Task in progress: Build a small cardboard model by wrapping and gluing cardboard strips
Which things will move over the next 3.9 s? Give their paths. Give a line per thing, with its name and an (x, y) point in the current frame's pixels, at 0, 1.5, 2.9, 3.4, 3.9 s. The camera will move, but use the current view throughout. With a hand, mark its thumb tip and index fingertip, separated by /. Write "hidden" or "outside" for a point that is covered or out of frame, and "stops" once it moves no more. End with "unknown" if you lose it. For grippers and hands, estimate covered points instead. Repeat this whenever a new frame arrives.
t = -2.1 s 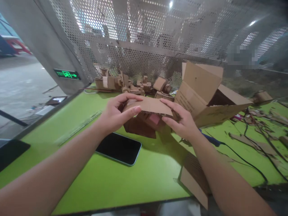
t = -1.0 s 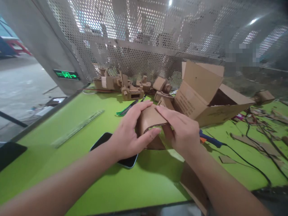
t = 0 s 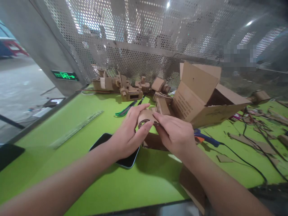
long bent cardboard strip: (146, 118) hidden (120, 81) (120, 82) hidden
right hand: (158, 124)/(151, 116) (121, 156)/(123, 141) (118, 142)/(107, 139) stops

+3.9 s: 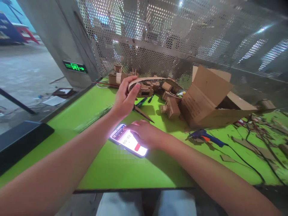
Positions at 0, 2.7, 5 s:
long bent cardboard strip: hidden (144, 81) (156, 92)
cardboard camera model with pink screen: (172, 108) (172, 108) (157, 112)
right hand: (132, 133)/(123, 129) (151, 118)/(149, 119) (173, 100)/(163, 110)

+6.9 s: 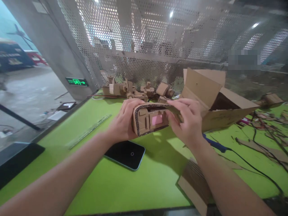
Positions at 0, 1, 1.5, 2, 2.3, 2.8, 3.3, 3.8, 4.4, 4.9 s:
long bent cardboard strip: (152, 105) (155, 111) (161, 111) (161, 112) (161, 106) (171, 115) (172, 113) (177, 113) stops
cardboard camera model with pink screen: (153, 120) (156, 127) (161, 138) (161, 133) (158, 127) (166, 143) (166, 145) (166, 147) (169, 151) (172, 158)
left hand: (146, 128)/(146, 104) (148, 133)/(153, 113) (153, 145)/(159, 122) (151, 145)/(156, 116) (148, 139)/(152, 112) (155, 156)/(162, 123) (153, 159)/(161, 121) (153, 160)/(163, 124) (154, 166)/(165, 127) (158, 168)/(171, 134)
right hand: (170, 112)/(169, 103) (166, 118)/(158, 112) (171, 117)/(161, 118) (174, 112)/(166, 111) (178, 105)/(178, 113) (179, 106)/(171, 106) (176, 115)/(172, 103) (172, 126)/(170, 108) (173, 131)/(168, 106) (173, 138)/(167, 108)

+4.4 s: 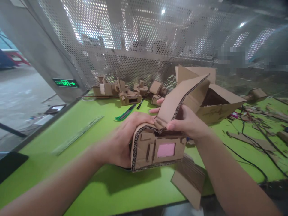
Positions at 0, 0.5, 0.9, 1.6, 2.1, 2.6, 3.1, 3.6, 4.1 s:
long bent cardboard strip: (169, 109) (170, 110) (169, 111) (170, 112) (176, 116) (180, 119) (175, 114) (170, 119) (160, 105)
cardboard camera model with pink screen: (161, 149) (164, 156) (163, 156) (165, 158) (156, 159) (157, 157) (165, 155) (164, 158) (154, 133)
left hand: (148, 165)/(156, 125) (151, 167)/(162, 132) (150, 166)/(161, 133) (152, 165)/(162, 136) (153, 150)/(158, 139) (147, 141)/(152, 142) (152, 159)/(154, 128) (145, 148)/(149, 122) (144, 154)/(138, 108)
right hand: (164, 129)/(159, 104) (165, 136)/(158, 106) (163, 140)/(157, 107) (165, 149)/(157, 112) (173, 159)/(159, 110) (179, 168)/(162, 113) (171, 135)/(166, 108) (176, 120)/(164, 122) unknown

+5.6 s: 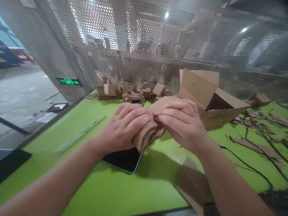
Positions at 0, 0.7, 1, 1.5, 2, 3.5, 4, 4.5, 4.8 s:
long bent cardboard strip: (158, 106) (159, 104) (161, 102) (166, 107) (165, 110) (149, 109) (147, 108) (150, 108) (153, 105)
cardboard camera model with pink screen: (153, 136) (154, 136) (155, 130) (160, 134) (156, 134) (146, 128) (145, 127) (147, 130) (148, 132)
left hand: (146, 131)/(153, 120) (147, 131)/(153, 121) (146, 127)/(149, 117) (147, 130)/(156, 126) (149, 146)/(155, 126) unknown
right hand: (164, 123)/(156, 121) (163, 122)/(156, 118) (168, 114)/(172, 123) (157, 127)/(161, 132) (158, 128)/(159, 131) (153, 128)/(150, 123) (153, 127)/(150, 124) unknown

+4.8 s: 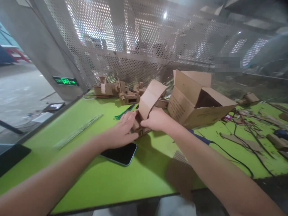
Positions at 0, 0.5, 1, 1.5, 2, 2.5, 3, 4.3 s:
cardboard camera model with pink screen: (143, 129) (145, 129) (148, 126) (147, 126) (147, 126) (144, 127) (143, 127) (150, 139)
left hand: (137, 132)/(139, 113) (140, 131)/(140, 127) (139, 130)/(138, 129) (141, 129)/(138, 128) (138, 130)/(137, 126) (136, 127)/(137, 124) (135, 142)/(138, 115) (136, 150)/(144, 127)
right hand: (143, 124)/(143, 119) (141, 124)/(144, 125) (146, 108)/(151, 112) (150, 107)/(147, 111) (150, 109)/(149, 108) (145, 128)/(142, 119) (143, 126)/(142, 115) (147, 123)/(143, 109)

